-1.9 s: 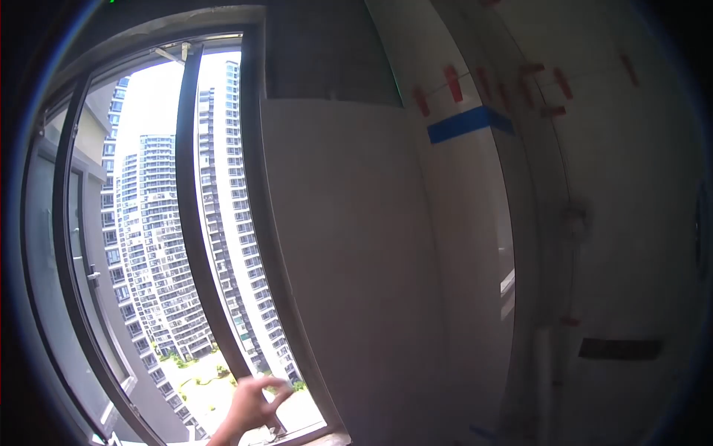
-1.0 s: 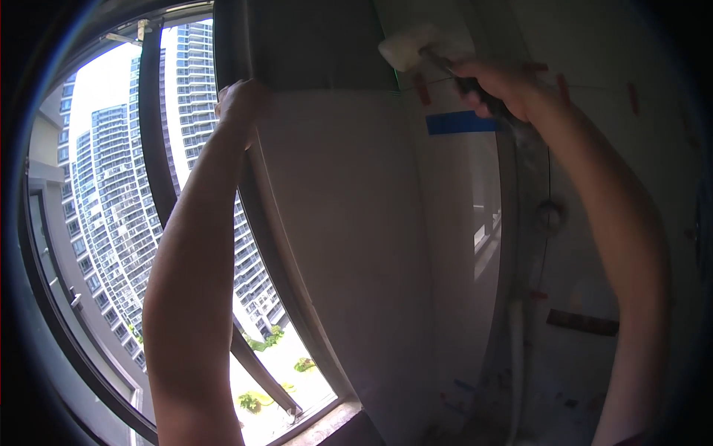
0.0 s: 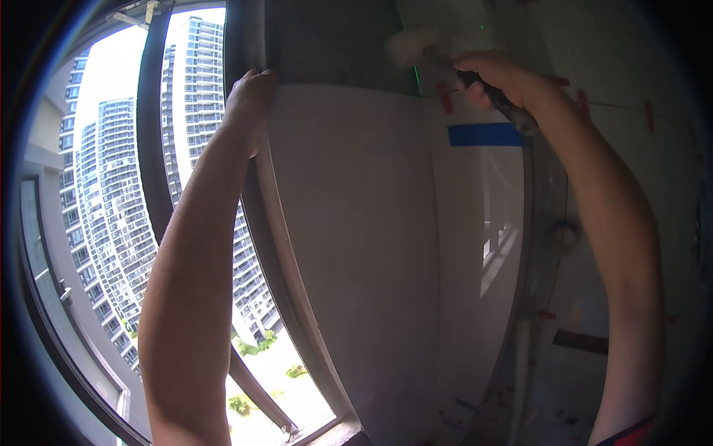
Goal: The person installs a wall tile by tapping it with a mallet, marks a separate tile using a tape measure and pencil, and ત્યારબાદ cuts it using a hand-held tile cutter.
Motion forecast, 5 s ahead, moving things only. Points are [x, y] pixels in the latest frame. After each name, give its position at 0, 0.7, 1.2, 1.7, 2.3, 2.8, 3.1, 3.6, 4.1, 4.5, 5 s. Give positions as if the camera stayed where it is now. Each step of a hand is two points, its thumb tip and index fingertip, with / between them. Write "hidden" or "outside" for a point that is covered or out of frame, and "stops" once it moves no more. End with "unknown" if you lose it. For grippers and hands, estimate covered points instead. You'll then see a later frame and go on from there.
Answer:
white rubber mallet: [441, 62] [427, 79] [429, 81] [430, 83] [461, 181] [396, 222] [373, 247] [389, 338] [386, 370] [381, 377] [423, 434]
left hand: [268, 76]/[275, 80] [270, 69]/[277, 77] [271, 69]/[275, 74] [266, 74]/[264, 73] [261, 84]/[267, 89] [269, 91]/[275, 84] [262, 79]/[259, 79] [311, 262]/[258, 236] [304, 264]/[252, 238] [307, 264]/[257, 232] [334, 346]/[281, 307]
right hand: [455, 66]/[454, 77] [457, 73]/[456, 87] [462, 69]/[464, 81] [457, 82]/[461, 97] [457, 207]/[441, 238] [396, 246]/[395, 276] [380, 270]/[378, 294] [392, 357]/[396, 371] [380, 381]/[382, 396] [379, 388]/[380, 405] [424, 438]/outside

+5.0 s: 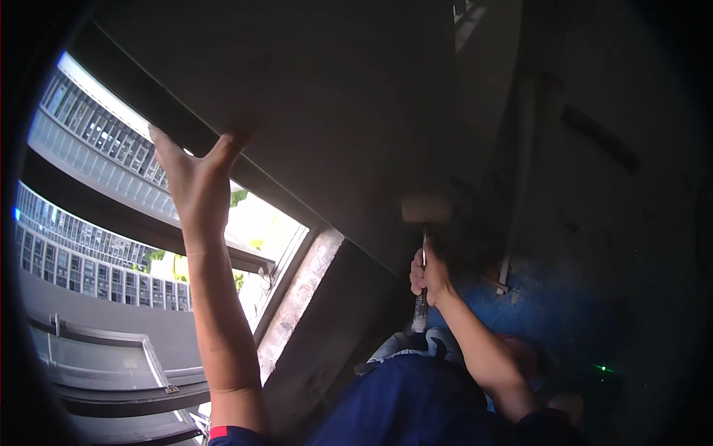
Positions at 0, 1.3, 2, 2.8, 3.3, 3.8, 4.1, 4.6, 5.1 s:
white rubber mallet: [426, 232] [400, 272] [398, 123] outside outside [398, 186] [427, 289] [395, 272] [465, 341]
left hand: [247, 127]/[169, 117] [165, 165]/[165, 142] [259, 136]/[176, 128] [276, 140]/[189, 136] [272, 137]/[184, 139] [264, 143]/[180, 132] [295, 171]/[218, 153] [290, 179]/[223, 153] [383, 301]/[399, 266]
right hand: [429, 238]/[421, 264] [400, 266]/[394, 280] [394, 143]/[390, 175] outside outside/[337, 44] [402, 194]/[407, 228] [426, 282]/[428, 304] [395, 264]/[391, 277] [464, 337]/[460, 346]

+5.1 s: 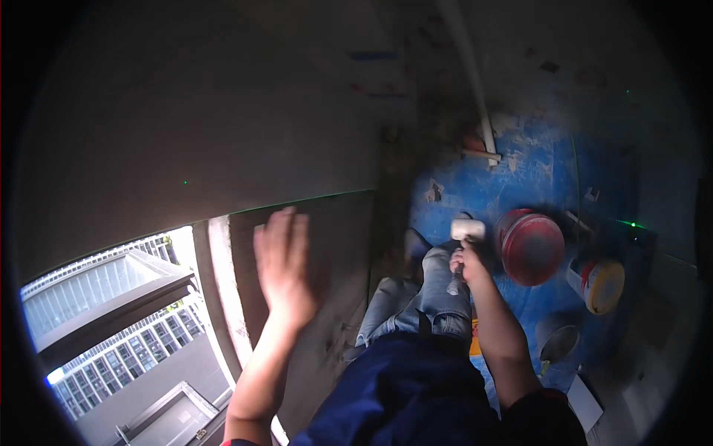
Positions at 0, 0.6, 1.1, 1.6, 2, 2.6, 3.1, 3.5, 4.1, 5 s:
white rubber mallet: [465, 243] [513, 317] [504, 297] [477, 232] [475, 200] [466, 221] stops
red tile leveling wedge: hidden hidden hidden [387, 254] [387, 254] [387, 254] [387, 254] [387, 254] [387, 254] [429, 208]
left hand: [311, 266]/[300, 218] [331, 240]/[330, 202] [355, 262]/[350, 241] [404, 282]/[403, 287] [393, 308]/[392, 309] [358, 203]/[337, 206] [347, 191]/[342, 194] [348, 189]/[343, 192] [393, 279]/[386, 277] [415, 232]/[416, 222]
right hand: [463, 236]/[462, 250] [516, 313]/[511, 325] [501, 303]/[501, 311] [477, 244]/[476, 248] [477, 224]/[480, 217] [474, 266]/[474, 268] [480, 260]/[480, 263] [482, 260]/[483, 263] [462, 290]/[462, 295] [410, 216]/[410, 209]

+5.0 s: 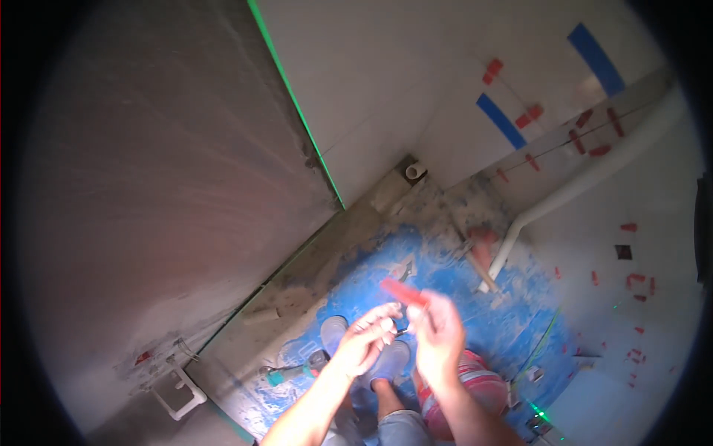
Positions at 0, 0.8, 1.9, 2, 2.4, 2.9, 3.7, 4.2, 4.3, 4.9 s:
red tile leveling wedge: [403, 292] [384, 109] [355, 129] stops
red tile leveling wedge: hidden hidden hidden hidden hidden hidden outside [359, 377] [372, 349] [463, 54]
left hand: [384, 325]/[394, 311] [366, 267]/[374, 260] [398, 237]/[398, 206] [380, 319]/[380, 303] outside [337, 445]/[338, 444] outside [393, 420]/[395, 419] [400, 393]/[401, 397] [402, 350]/[406, 360]
right hand: [411, 306]/[416, 293] [363, 105]/[375, 112] [393, 117]/[388, 118] [408, 189]/[413, 182] [474, 389]/[481, 389] [385, 396]/[399, 396] outside [402, 431]/[403, 417] [423, 410]/[423, 392] [466, 55]/[473, 60]

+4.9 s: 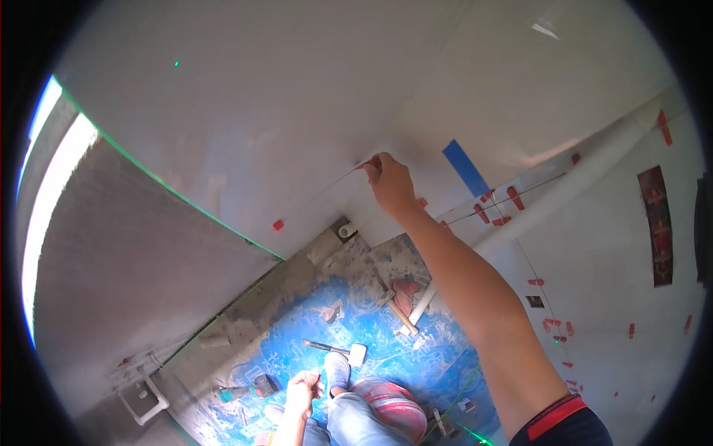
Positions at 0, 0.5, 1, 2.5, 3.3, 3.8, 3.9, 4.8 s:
left hand: [316, 372]/[318, 379] [302, 410]/[304, 415] [301, 428]/[303, 433] [271, 428]/[273, 433] [248, 394]/[243, 399] [301, 394]/[301, 396] [347, 388]/[339, 396] [405, 392]/[396, 392]
right hand: [368, 165]/[375, 167] [369, 162]/[375, 161] [362, 175]/[380, 159] [380, 305]/[387, 303] outside outside outside [457, 399]/[460, 397]

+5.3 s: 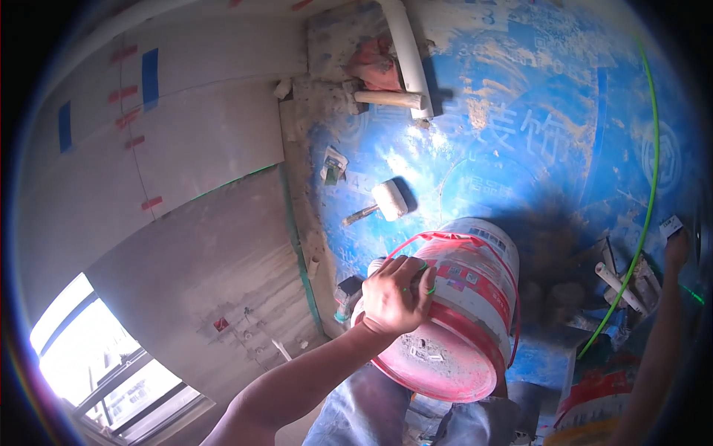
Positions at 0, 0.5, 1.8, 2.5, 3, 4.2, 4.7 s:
wooden-handled metal hammer: [384, 98] [384, 98] [353, 156] hidden hidden hidden hidden
left hand: [427, 270]/[422, 268] [438, 270]/[431, 265] [255, 281]/[255, 276] [87, 277]/[89, 263] unknown
right hand: [676, 230]/[681, 225] [675, 227]/[676, 228] [363, 197]/[375, 198] [44, 240]/[44, 225] unknown

